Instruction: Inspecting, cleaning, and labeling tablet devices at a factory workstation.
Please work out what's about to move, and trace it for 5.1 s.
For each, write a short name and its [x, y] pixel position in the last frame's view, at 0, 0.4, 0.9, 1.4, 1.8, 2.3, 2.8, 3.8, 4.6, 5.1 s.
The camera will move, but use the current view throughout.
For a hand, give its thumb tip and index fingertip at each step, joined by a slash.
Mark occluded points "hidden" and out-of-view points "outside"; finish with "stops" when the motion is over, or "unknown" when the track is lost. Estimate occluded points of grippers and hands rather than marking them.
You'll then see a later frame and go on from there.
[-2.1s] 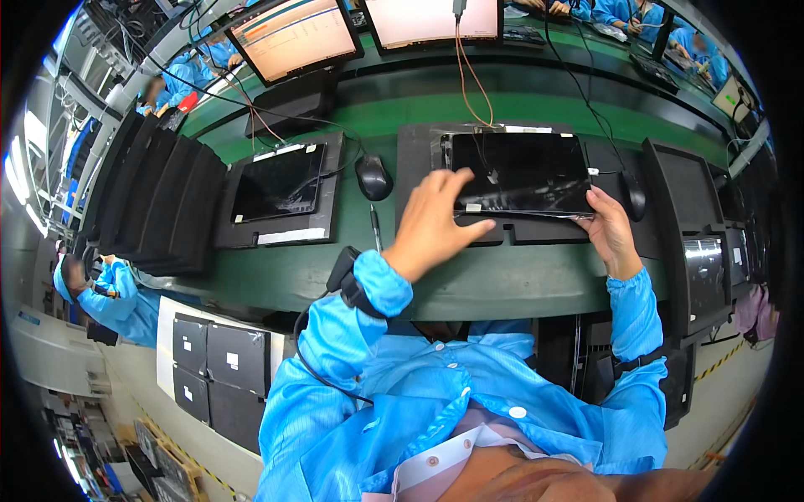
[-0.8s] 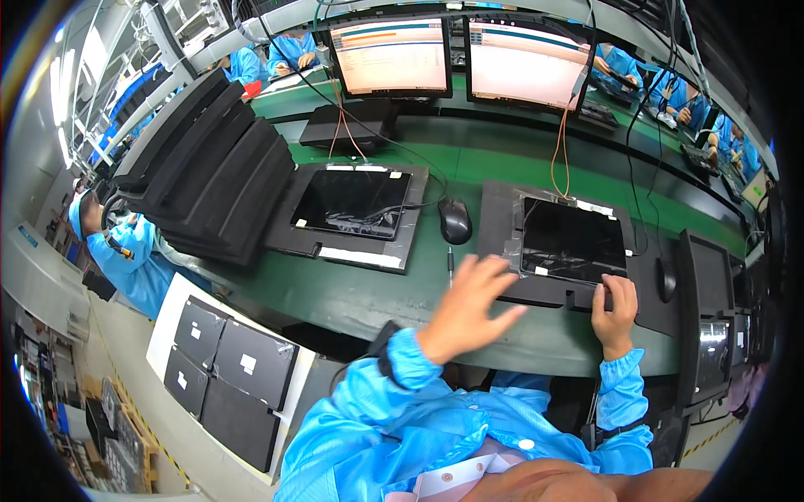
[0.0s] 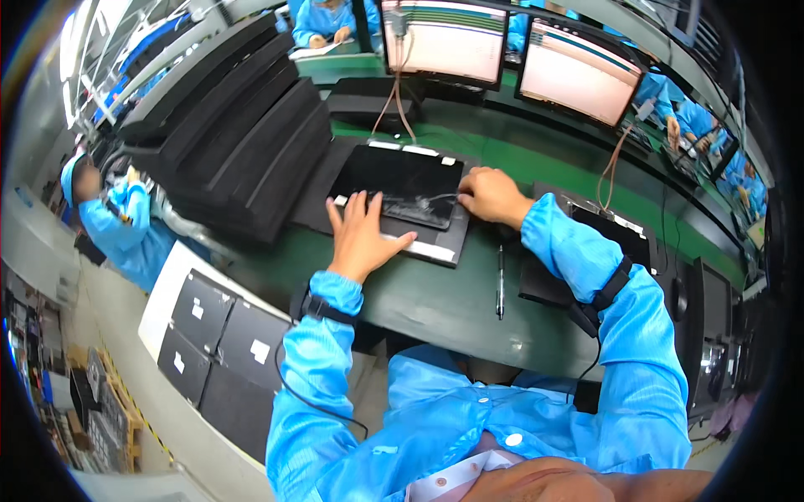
black tablet in protective film: [397, 184] [397, 183] [241, 409] [242, 412] hidden hidden hidden [236, 410] stops
black tablet in protective film: [711, 366] [711, 366] [711, 366] [711, 366] [711, 366] [717, 375] [725, 372] [363, 359] [396, 369] [404, 371]
black cable with dark plug: [450, 196] [461, 207] [476, 222] [476, 222] [476, 222] [476, 222] [476, 222] [472, 223] [450, 337] [457, 342]
left hand: [411, 234]/[380, 193] [362, 216]/[365, 201] [213, 412]/[221, 407] [216, 406]/[198, 412] [430, 352]/[434, 333] [483, 340]/[493, 328] [513, 347]/[521, 339] [346, 388]/[336, 363] [372, 404]/[363, 394] [385, 400]/[376, 392]
right hand: [465, 197]/[465, 189] [493, 149]/[489, 116] [499, 211]/[505, 186] [487, 223]/[494, 197] [512, 212]/[521, 187] [689, 360]/[701, 347] [720, 334]/[719, 349] [470, 228]/[472, 216] [475, 324]/[454, 323] [476, 331]/[461, 331]

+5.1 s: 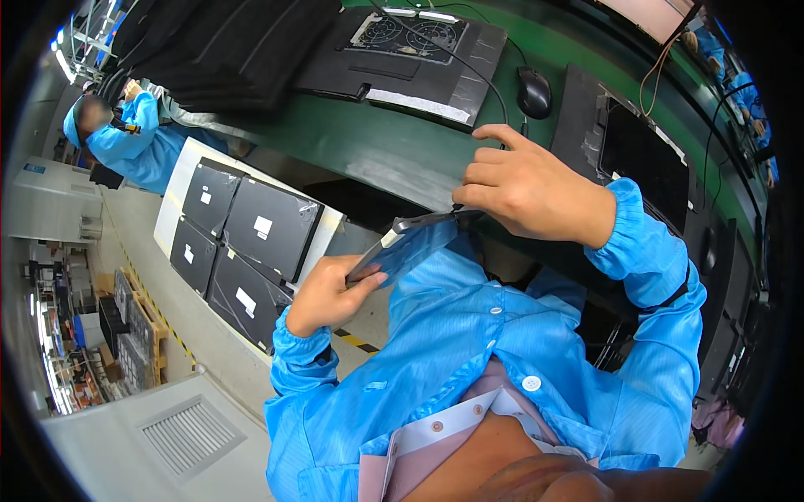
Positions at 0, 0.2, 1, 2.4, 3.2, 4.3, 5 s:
black tablet in protective film: [404, 245] [406, 245] [387, 216] [416, 45] stops
black pen: [524, 128] [524, 128] [524, 128] [524, 128] [492, 172] [270, 213] [257, 261]
black cable with dark plug: [460, 210] [461, 210] [430, 139] [491, 59] [491, 59] hidden hidden
left hand: [382, 278]/[375, 269] [383, 276]/[375, 268] [357, 238]/[359, 219] [385, 81]/[363, 48] [369, 75]/[359, 47] [305, 324]/[265, 316] [302, 319]/[265, 314]
right hand: [484, 201]/[467, 199] [489, 202]/[473, 200] [476, 187]/[468, 143] [473, 100]/[482, 83] [501, 178]/[484, 170] [267, 221]/[273, 220] [256, 271]/[258, 267]

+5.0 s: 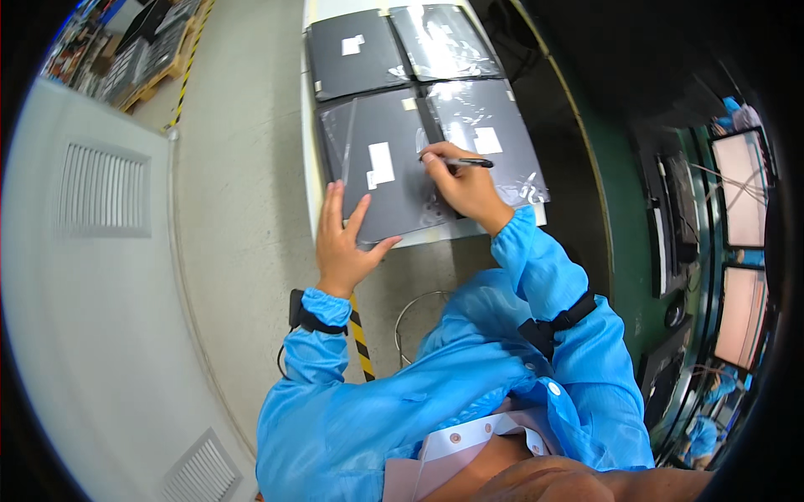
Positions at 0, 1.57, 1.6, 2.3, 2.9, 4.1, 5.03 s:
black tablet in protective film: [381, 163] [339, 90] [338, 85] [392, 96] [503, 133] hidden hidden
black pen: [457, 161] [562, 333] [565, 337] [646, 332] stops
black foam tray: hidden hidden hidden outside [622, 252] [477, 169] [477, 169]
black foam tray: hidden hidden hidden [646, 486] [646, 486] [646, 486] [655, 436]
black foam tray holding tablets: [431, 157] [378, 79] [379, 73] [444, 57] stops
left hand: [393, 238]/[369, 195] [342, 133]/[313, 105] [340, 132]/[310, 105] [610, 333]/[624, 331] [530, 311]/[540, 297] [622, 331]/[621, 332] [614, 307]/[608, 311]
right hand: [428, 158]/[425, 154] [557, 320]/[562, 304] [558, 329]/[565, 313] [581, 501]/outside [590, 374]/[599, 366] [649, 463]/[643, 454] [643, 462]/[635, 458]

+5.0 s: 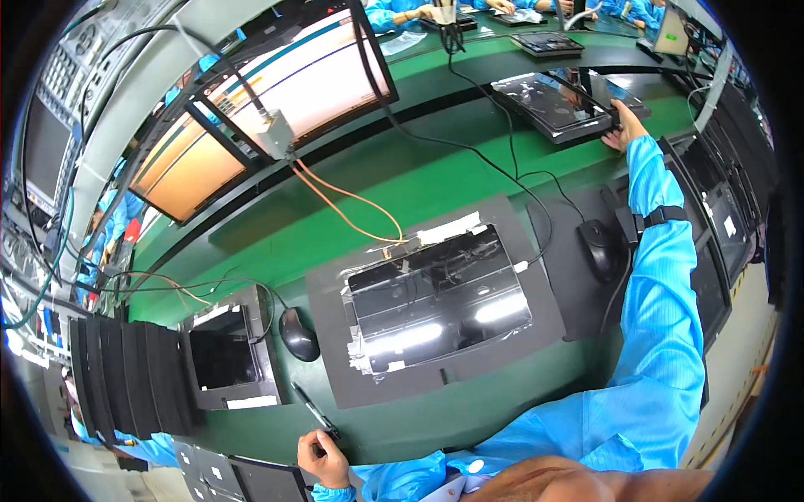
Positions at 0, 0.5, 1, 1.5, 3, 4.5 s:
black tablet in protective film: [437, 299] [437, 299] [437, 299] [437, 299] [437, 299] [274, 468]
black tablet in protective film: [548, 102] [572, 93] [668, 241] [663, 232] [676, 263] hidden
black tablet in protective film: [599, 88] [622, 92] [708, 205] [710, 209] [728, 274] [728, 274]
black foam tray: [569, 100] [592, 99] [684, 230] [680, 226] [688, 278] [688, 278]
left hand: [317, 432]/[322, 437] [318, 423]/[320, 426] [321, 418]/[322, 418] [335, 419]/[334, 417] [416, 389]/[407, 352] [290, 494]/[267, 481]
right hand: [610, 97]/[608, 112] [643, 109]/[637, 110] [720, 238]/[712, 233] [717, 231]/[730, 236] [519, 263]/[511, 244] [577, 255]/[573, 236]

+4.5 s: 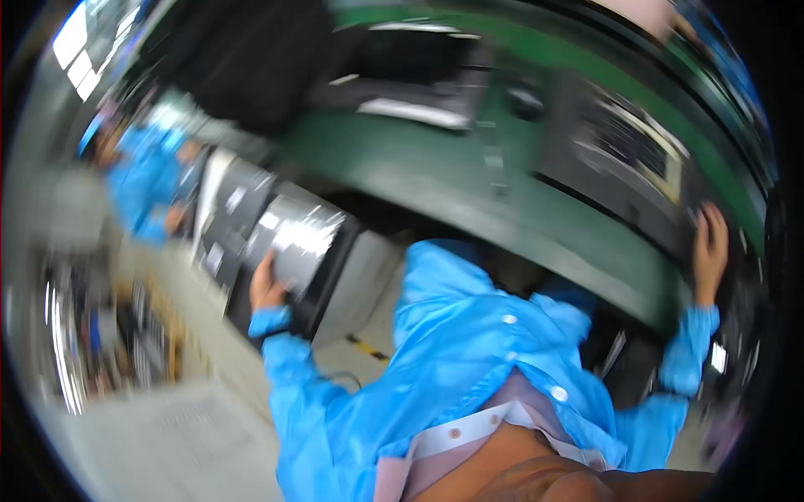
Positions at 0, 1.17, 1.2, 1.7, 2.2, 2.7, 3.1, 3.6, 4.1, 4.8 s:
black tablet in protective film: [295, 238] [284, 253] stops
black tablet in protective film: hidden [740, 269] [740, 269] [692, 189] [506, 142] [484, 150] [490, 155] [490, 162] [625, 166] [632, 160]
black cable with white plug: hidden [661, 199] [661, 199] [649, 200] [634, 201] [613, 217] [563, 195] [569, 213] [682, 198] [683, 191]
left hand: [289, 280]/[272, 252] [521, 217]/[532, 206] [520, 217]/[531, 206] [632, 249]/[646, 219] [446, 170]/[472, 159] [431, 179]/[456, 163] [445, 189]/[463, 161] [451, 191]/[466, 165] [640, 199]/[644, 206] [598, 189]/[587, 127]
right hand: [702, 219]/[705, 206] [715, 293]/[734, 291] [716, 291]/[734, 286] [677, 265]/[689, 255] [655, 217]/[658, 215] [630, 228]/[632, 219] [585, 212]/[582, 194] [589, 226]/[584, 213] [689, 221]/[674, 200] [657, 226]/[678, 197]

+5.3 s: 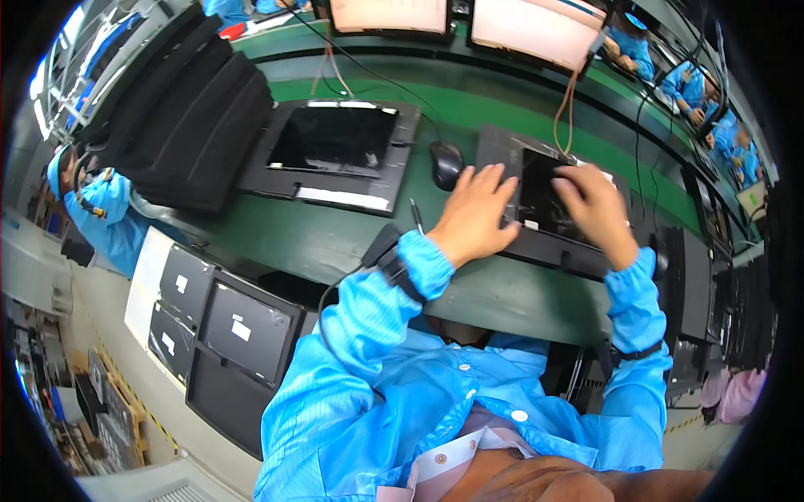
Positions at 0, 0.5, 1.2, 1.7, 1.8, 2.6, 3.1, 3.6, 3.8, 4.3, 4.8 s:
black tablet in protective film: [333, 139] [342, 137] [218, 394] [236, 404] [236, 403] hidden hidden [234, 405] stops
black tablet in protective film: [726, 311] [726, 311] [726, 311] [726, 311] [726, 311] [726, 311] [716, 300] [700, 221] [487, 199] [281, 233] [294, 224]
black cable with dark plug: [402, 144] [406, 132] [405, 142] [404, 149] [404, 149] hidden hidden hidden hidden [374, 178] [370, 213]
left hand: [514, 224]/[509, 178] [359, 178]/[346, 139] [193, 402]/[195, 393] [218, 406]/[204, 408] [220, 402]/[205, 408] [345, 289]/[349, 277] [425, 276]/[434, 264] [548, 326]/[543, 235] [449, 242]/[445, 219] [272, 278]/[272, 262] [288, 268]/[288, 249]
right hand: [559, 186]/[562, 172] [405, 144]/[413, 135] [450, 151]/[461, 128] [443, 171]/[448, 146] [439, 171]/[444, 147] [664, 234]/[673, 240] [711, 330]/[703, 338] [703, 303]/[705, 287] [553, 236]/[533, 209] [379, 187]/[376, 176] [374, 223]/[372, 209]

